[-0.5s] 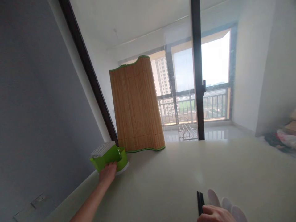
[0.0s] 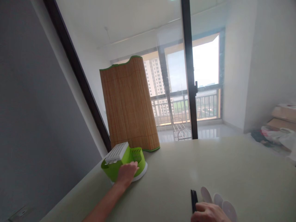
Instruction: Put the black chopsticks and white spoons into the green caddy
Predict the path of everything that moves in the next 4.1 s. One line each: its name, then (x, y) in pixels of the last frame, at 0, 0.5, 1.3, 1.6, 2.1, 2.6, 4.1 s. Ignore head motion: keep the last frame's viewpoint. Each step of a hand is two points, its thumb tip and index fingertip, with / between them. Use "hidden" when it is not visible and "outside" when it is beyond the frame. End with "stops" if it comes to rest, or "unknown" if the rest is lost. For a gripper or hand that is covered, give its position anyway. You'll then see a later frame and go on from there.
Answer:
green utensil caddy: (124, 164) (181, 160) (188, 161) (190, 160) stops
left hand: (137, 166)/(136, 169) (200, 167)/(201, 170) (175, 172)/(171, 160) (179, 163)/(175, 162) (185, 211)/(186, 218) outside (185, 214)/(188, 217)

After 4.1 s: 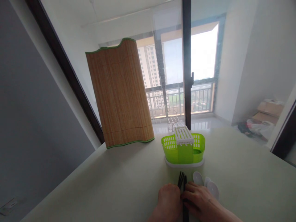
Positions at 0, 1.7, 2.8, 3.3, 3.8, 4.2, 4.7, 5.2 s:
pair of black chopsticks: (180, 184) (175, 181) (172, 134) stops
pair of black chopsticks: hidden hidden hidden hidden hidden (181, 195) (169, 186) (168, 179)
left hand: (176, 195)/(178, 197) (173, 187)/(177, 185) (174, 131)/(173, 133) (171, 135)/(170, 130) (187, 221)/(182, 209) (181, 215)/(177, 203) (160, 198)/(163, 196) (168, 179)/(168, 182)

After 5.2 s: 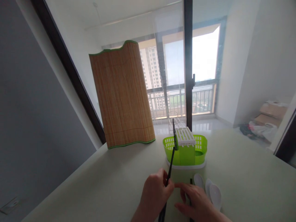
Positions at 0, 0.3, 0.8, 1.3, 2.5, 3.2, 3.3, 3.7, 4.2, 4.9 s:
pair of black chopsticks: (168, 181) (178, 173) (171, 172) (170, 135) (173, 136) stops
pair of black chopsticks: (191, 191) (191, 191) (191, 191) hidden (188, 204) (172, 179) (176, 174) (177, 177) (174, 172) (170, 135)
left hand: (168, 181)/(168, 183) (179, 185)/(180, 179) (173, 173)/(174, 172) (173, 131)/(172, 131) (172, 209)/(177, 208) (172, 184)/(173, 185) (176, 185)/(177, 185) (181, 186)/(181, 183) (175, 174)/(178, 172) (172, 134)/(172, 135)
right hand: (178, 204)/(174, 191) (179, 201)/(176, 201) (179, 197)/(176, 195) (184, 186)/(178, 183) (187, 178)/(184, 178) (180, 204)/(176, 196) (180, 205)/(178, 200) (179, 201)/(176, 201) (184, 203)/(175, 196) (180, 194)/(178, 194)

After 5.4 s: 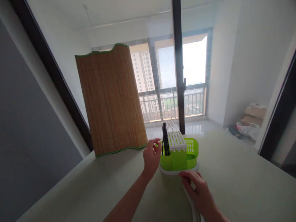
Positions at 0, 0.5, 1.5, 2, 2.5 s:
white plastic spoon: (188, 194) (188, 192) (158, 139) (159, 145) (159, 144)
left hand: (160, 144)/(161, 141) (186, 185)/(187, 188) (157, 135)/(156, 138) (161, 144)/(161, 142) (194, 183)/(192, 188)
right hand: (184, 178)/(179, 178) (190, 173)/(187, 170) (183, 182)/(178, 180) (190, 172)/(186, 170) (182, 198)/(176, 193)

